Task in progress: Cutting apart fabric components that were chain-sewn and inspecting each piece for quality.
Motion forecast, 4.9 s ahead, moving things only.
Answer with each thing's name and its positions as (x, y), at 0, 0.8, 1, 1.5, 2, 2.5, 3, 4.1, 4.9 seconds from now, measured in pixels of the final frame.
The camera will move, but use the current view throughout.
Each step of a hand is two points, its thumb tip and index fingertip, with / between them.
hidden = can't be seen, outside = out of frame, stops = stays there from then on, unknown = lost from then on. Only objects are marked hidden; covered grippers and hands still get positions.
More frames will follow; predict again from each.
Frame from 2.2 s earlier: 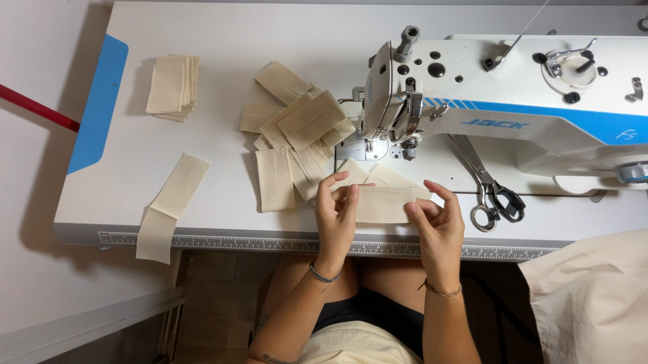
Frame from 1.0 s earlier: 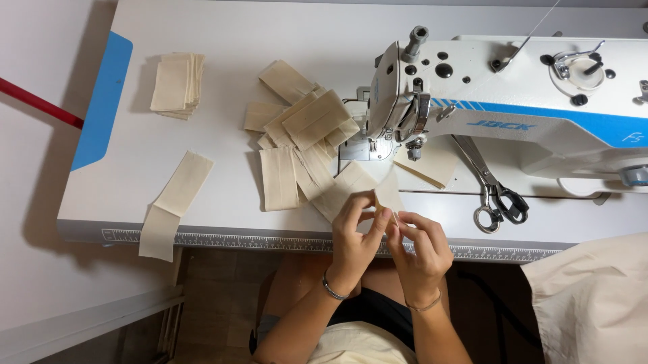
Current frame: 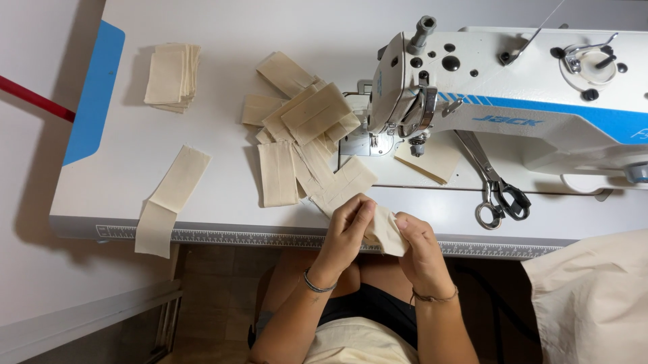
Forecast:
folded cream fabric piece: (386, 229) (400, 227) (387, 225) (399, 221) (405, 222) (395, 213) (389, 198) (398, 200) (401, 223)
left hand: (371, 201)/(376, 220) (381, 212)/(381, 195) (378, 207)/(379, 200) (377, 212)/(381, 199) (375, 205)/(383, 203) (374, 186)/(375, 195) (385, 205)/(362, 201) (384, 195)/(369, 162) (380, 209)/(381, 200)
right hand: (404, 222)/(400, 237) (399, 219)/(410, 235) (413, 232)/(386, 223) (423, 222)/(408, 230) (438, 193)/(423, 181) (432, 185)/(415, 171) (407, 194)/(418, 159) (430, 189)/(429, 190) (439, 214)/(438, 215)

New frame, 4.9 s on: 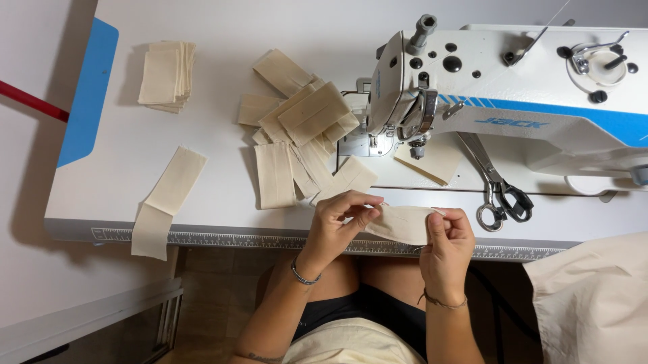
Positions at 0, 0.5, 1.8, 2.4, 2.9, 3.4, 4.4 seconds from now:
folded cream fabric piece: (400, 223) (401, 226) (400, 217) (406, 213) (381, 240) (378, 244) (386, 218)
left hand: (378, 211)/(379, 201) (378, 205)/(375, 217) (389, 214)/(387, 200) (377, 212)/(367, 177) (385, 221)/(385, 205) (383, 228)/(382, 220) (390, 218)/(378, 195)
right hand: (439, 214)/(438, 215) (437, 206)/(436, 209) (437, 208)/(437, 207) (442, 214)/(446, 213) (406, 223)/(401, 211) (405, 219)/(416, 218) (400, 220)/(410, 195)

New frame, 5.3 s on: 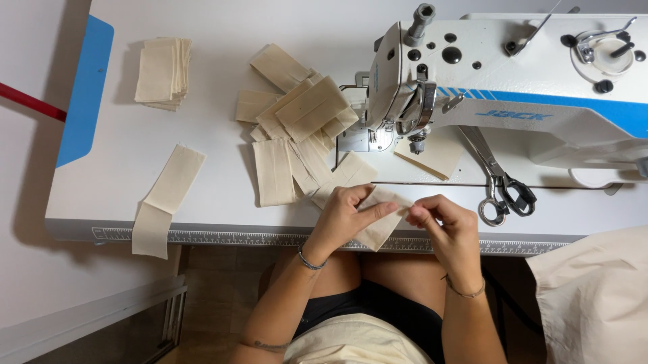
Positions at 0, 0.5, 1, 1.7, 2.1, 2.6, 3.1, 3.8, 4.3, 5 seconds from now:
folded cream fabric piece: (381, 216) (384, 207) (400, 209) (450, 161) (429, 155) stops
folded cream fabric piece: (345, 177) (345, 177) (345, 177) (351, 179) (355, 195) (352, 193) (357, 202) (367, 191) (377, 171) (367, 217)
left hand: (391, 205)/(376, 213) (400, 196)/(393, 197) (393, 206)/(390, 194) (365, 197)/(362, 193) (371, 224)/(363, 208) (363, 225)/(345, 208) (349, 216)/(338, 204) (366, 216)/(366, 203) (371, 198)/(370, 196) (365, 192)/(368, 190)
right hand: (414, 205)/(412, 211) (438, 194)/(442, 187) (422, 193)/(426, 188) (467, 173)/(506, 158) (421, 163)/(429, 161) (374, 199)/(376, 194) (363, 216)/(363, 208) (374, 230)/(381, 230) (385, 199)/(385, 189) (392, 225)/(387, 239)

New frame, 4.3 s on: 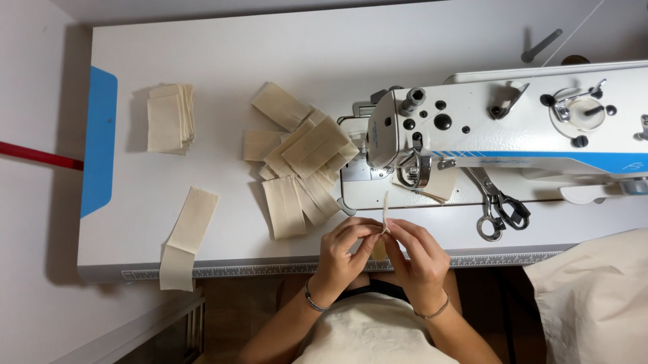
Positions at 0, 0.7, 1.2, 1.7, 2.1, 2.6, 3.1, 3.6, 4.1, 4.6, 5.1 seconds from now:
folded cream fabric piece: (384, 226) (378, 265) (384, 245) (397, 233) (393, 234) (371, 232) (373, 220) (367, 230) (376, 215) (373, 219) (424, 183)
left hand: (378, 235)/(377, 232) (373, 236)/(375, 230) (366, 226)/(372, 214) (390, 237)/(370, 244) (380, 242)/(371, 236) (357, 224)/(357, 225) (345, 204)/(346, 204) (348, 214)/(348, 209) (360, 202)/(358, 205) (355, 197)/(351, 206) (318, 162)/(301, 147)
right hand: (391, 233)/(390, 225) (399, 256)/(395, 267) (416, 248)/(414, 262) (417, 216)/(406, 210) (414, 220)/(411, 199) (391, 209)/(392, 193) (400, 212)/(401, 201) (392, 213)/(395, 203) (403, 206)/(409, 190) (399, 208)/(394, 203) (459, 177)/(469, 167)

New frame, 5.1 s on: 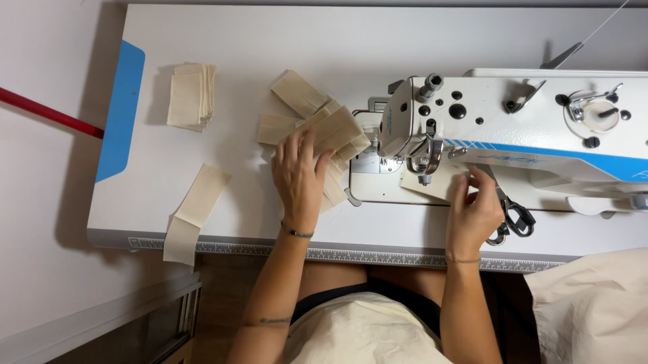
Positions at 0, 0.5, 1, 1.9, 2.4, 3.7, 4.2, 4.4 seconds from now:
folded cream fabric piece: (330, 134) (336, 140) (369, 209) (393, 225) (375, 232) (379, 221) (381, 233) (377, 230)
left hand: (332, 151)/(317, 135) (337, 151)/(317, 149) (379, 235)/(382, 225) (378, 235)/(376, 231) (357, 226)/(351, 213) (371, 229)/(344, 224) (370, 241)/(347, 241) (362, 236)/(347, 232)
right hand: (468, 180)/(479, 171) (412, 209)/(420, 204) (379, 228)/(383, 217) (416, 229)/(419, 227) (402, 246)/(401, 242) (430, 230)/(411, 194) (404, 228)/(392, 229) (402, 228)/(402, 216)

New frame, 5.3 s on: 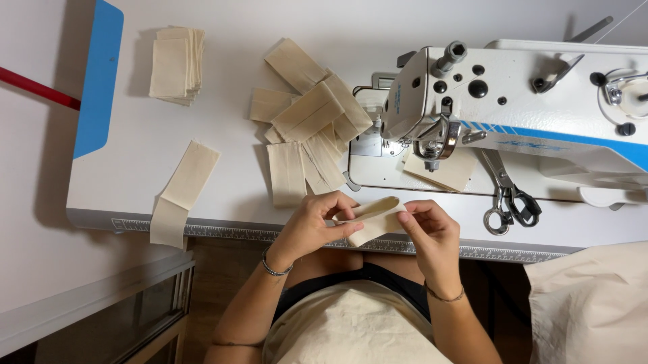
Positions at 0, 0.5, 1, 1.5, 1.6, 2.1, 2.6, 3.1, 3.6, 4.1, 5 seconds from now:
folded cream fabric piece: (372, 219) (380, 215) (392, 203) (397, 206) (395, 208) (392, 210) (375, 211) (365, 216) (385, 216) (373, 217) (379, 216)
left hand: (359, 227)/(350, 219) (360, 221)/(349, 219) (377, 222)/(364, 187) (372, 213)/(372, 203) (376, 213)/(371, 216) (371, 226)/(365, 177) (341, 190)/(353, 172) (349, 194)/(361, 171) (364, 207)/(371, 202) (349, 203)/(346, 228) (359, 210)/(374, 197)
right hand: (401, 215)/(404, 211) (402, 211)/(408, 206) (425, 193)/(426, 195) (433, 199)/(435, 199) (431, 200)/(432, 201) (432, 204)/(429, 205) (406, 221)/(411, 226) (387, 239)/(386, 229) (400, 237)/(418, 202) (380, 237)/(385, 234) (397, 212)/(411, 210)

